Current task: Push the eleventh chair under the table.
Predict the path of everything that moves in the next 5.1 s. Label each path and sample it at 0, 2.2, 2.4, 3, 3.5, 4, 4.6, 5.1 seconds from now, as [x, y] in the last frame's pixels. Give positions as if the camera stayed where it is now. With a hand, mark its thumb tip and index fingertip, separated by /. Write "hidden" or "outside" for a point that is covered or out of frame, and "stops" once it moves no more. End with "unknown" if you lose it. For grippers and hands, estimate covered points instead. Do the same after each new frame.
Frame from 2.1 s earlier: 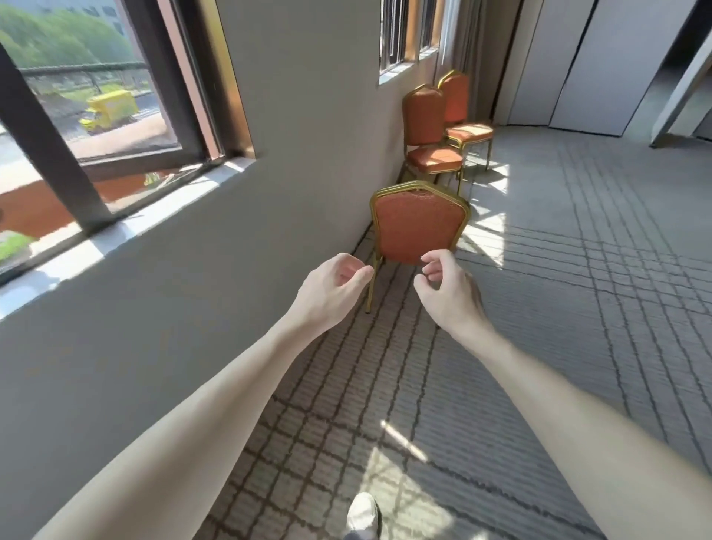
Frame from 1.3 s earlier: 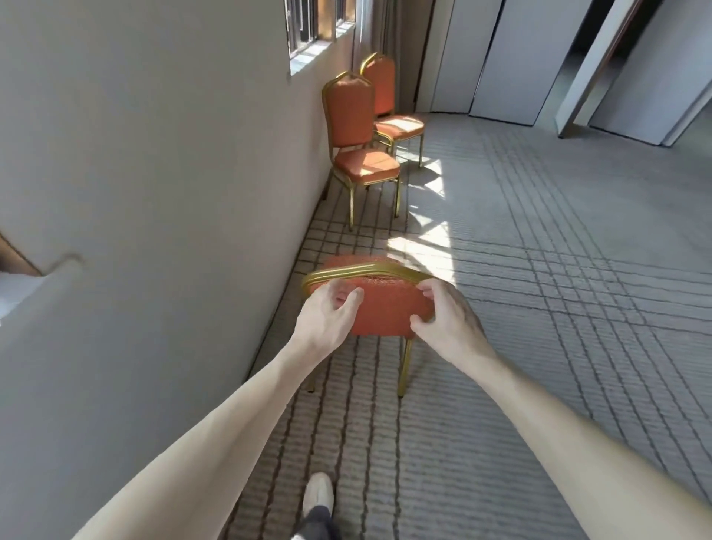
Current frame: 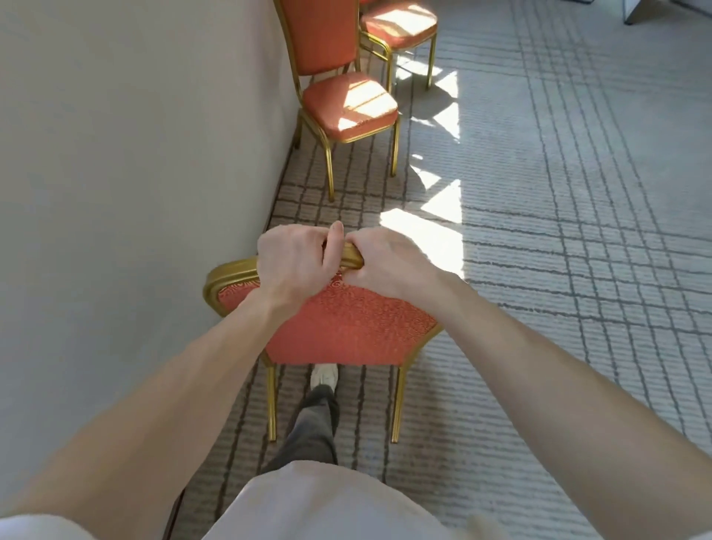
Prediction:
orange banquet chair with gold frame: [334, 314] [675, 319] [654, 356] outside outside outside outside outside
left hand: [331, 220]/[319, 260] outside outside outside outside outside unknown
right hand: [343, 271]/[352, 264] [700, 257]/[709, 272] outside outside outside outside outside unknown

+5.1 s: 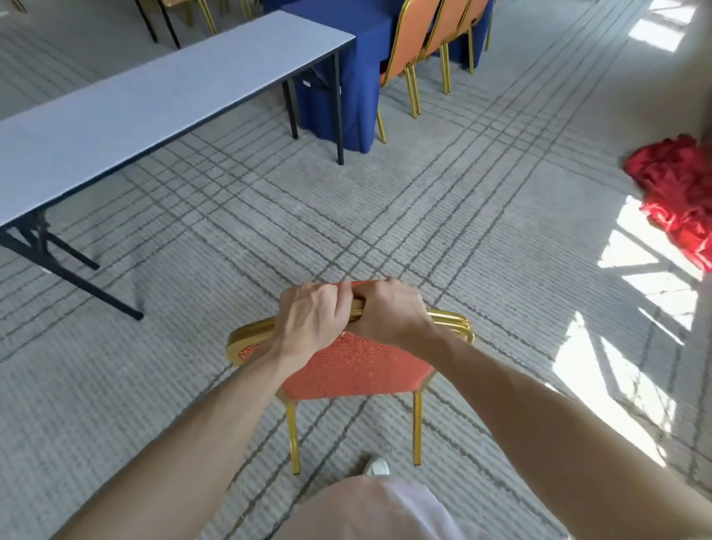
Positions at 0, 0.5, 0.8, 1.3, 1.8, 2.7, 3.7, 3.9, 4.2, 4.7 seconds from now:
orange banquet chair with gold frame: [354, 359] [344, 246] [339, 193] [341, 127] [372, 86] [369, 49] [347, 12] [348, 12] [350, 13] [354, 17]
left hand: [344, 280]/[329, 317] [334, 155]/[318, 187] [339, 107]/[324, 133] [344, 46]/[331, 76] [374, 62]/[362, 80] [356, 2]/[351, 26] outside outside/[330, 9] [348, 2]/[350, 18] [346, 1]/[349, 20]
right hand: [339, 312]/[352, 304] [330, 181]/[342, 186] [335, 136]/[345, 137] [338, 79]/[352, 79] [375, 93]/[385, 87] [361, 23]/[363, 23] outside [339, 9]/[343, 2] [353, 8]/[358, 12] [351, 14]/[356, 13]

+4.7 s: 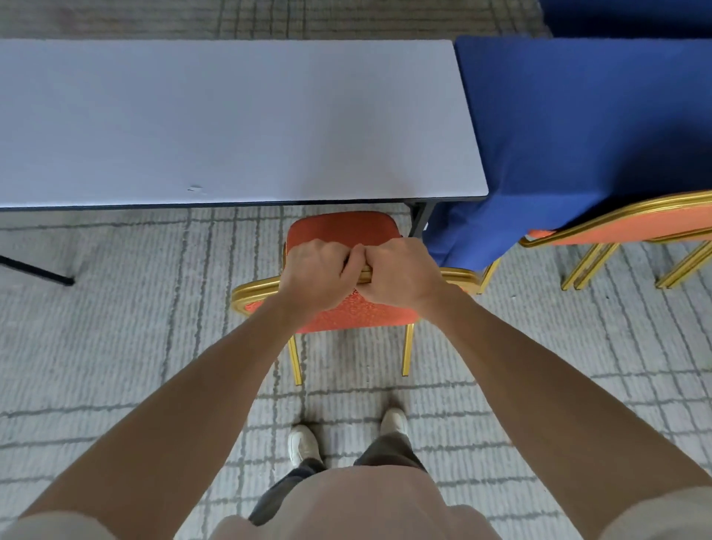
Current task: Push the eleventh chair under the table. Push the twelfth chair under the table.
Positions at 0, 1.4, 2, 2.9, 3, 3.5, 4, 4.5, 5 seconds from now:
orange banquet chair with gold frame: [350, 284] [342, 257] [346, 203] [331, 186] [332, 188] [330, 189] [336, 196] [336, 196] hidden
left hand: [357, 243]/[338, 278] [346, 203]/[336, 234] [335, 176]/[326, 201] [331, 162]/[322, 183] [333, 166]/[326, 189] [340, 164]/[333, 188] [267, 150]/[283, 164] [77, 314]/[111, 330] unknown
right hand: [354, 269]/[369, 272] [352, 230]/[366, 229] [335, 200]/[346, 200] [333, 192]/[346, 194] [339, 193]/[350, 194] [352, 195]/[362, 190] [318, 163]/[321, 169] [136, 304]/[125, 299] unknown

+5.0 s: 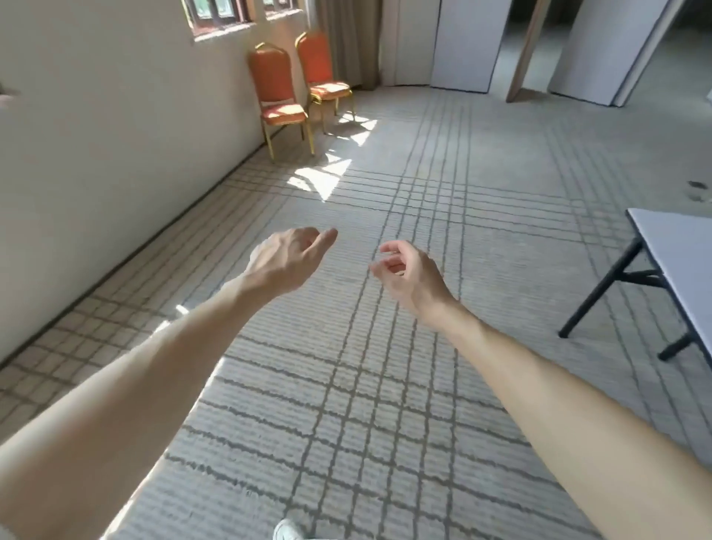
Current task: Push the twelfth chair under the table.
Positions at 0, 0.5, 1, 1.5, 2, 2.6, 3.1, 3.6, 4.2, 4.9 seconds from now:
left hand: [333, 225]/[319, 255] [144, 105]/[162, 141] [174, 28]/[179, 58] [187, 39]/[192, 62] [254, 32]/[254, 41] [303, 29]/[302, 37] [320, 26]/[319, 32] [318, 23]/[316, 29] [289, 27]/[287, 33] [263, 36]/[266, 42]
right hand: [370, 262]/[377, 252] [201, 126]/[211, 123] [217, 45]/[224, 47] [220, 54]/[226, 55] [274, 39]/[280, 43] [319, 31]/[323, 35] [334, 22]/[337, 25] [332, 18]/[334, 20] [303, 23]/[302, 23] [263, 36]/[258, 36]

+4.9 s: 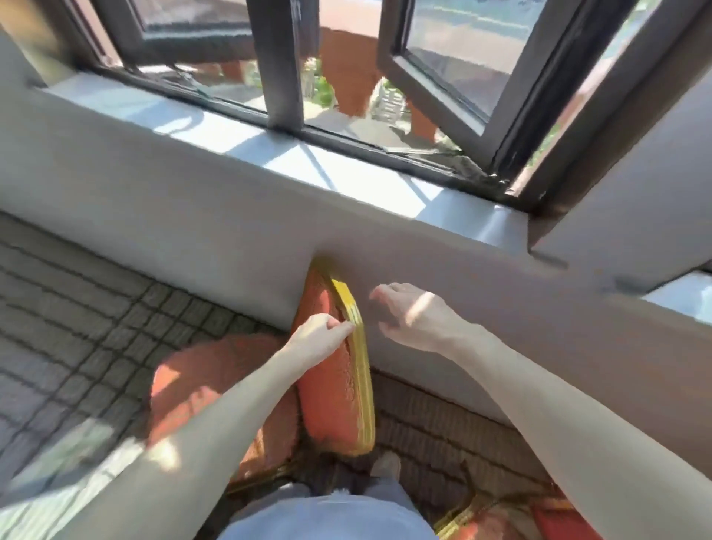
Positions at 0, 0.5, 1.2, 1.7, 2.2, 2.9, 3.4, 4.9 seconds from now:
orange banquet chair with gold frame: [295, 384] [294, 395] [225, 388] [217, 379] [117, 398] [61, 423] outside outside
left hand: [355, 321]/[343, 343] [370, 322]/[355, 339] [279, 321]/[266, 331] [217, 321]/[211, 333] outside outside outside outside
right hand: [381, 321]/[374, 295] [356, 308]/[335, 300] [272, 314]/[269, 312] [218, 314]/[209, 314] outside outside outside outside

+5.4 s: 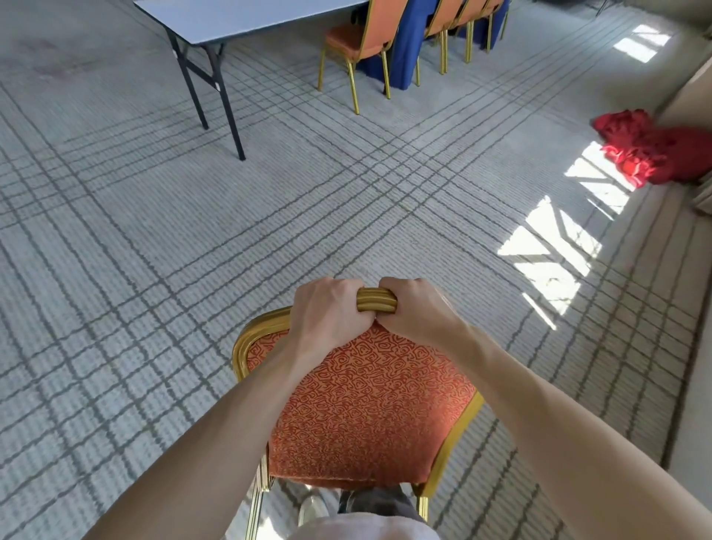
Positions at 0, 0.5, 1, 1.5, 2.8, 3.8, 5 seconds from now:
orange banquet chair with gold frame: [358, 401] [368, 287] [373, 205] [375, 163] [362, 82] [367, 31] outside
left hand: [366, 304]/[353, 307] [362, 210]/[349, 212] [366, 210]/[360, 204] [365, 118]/[361, 133] [363, 34]/[355, 49] [364, 18]/[357, 31] outside
right hand: [380, 311]/[383, 309] [369, 213]/[373, 211] [379, 198]/[374, 195] [378, 135]/[379, 134] [362, 49]/[367, 50] [367, 32]/[369, 31] outside

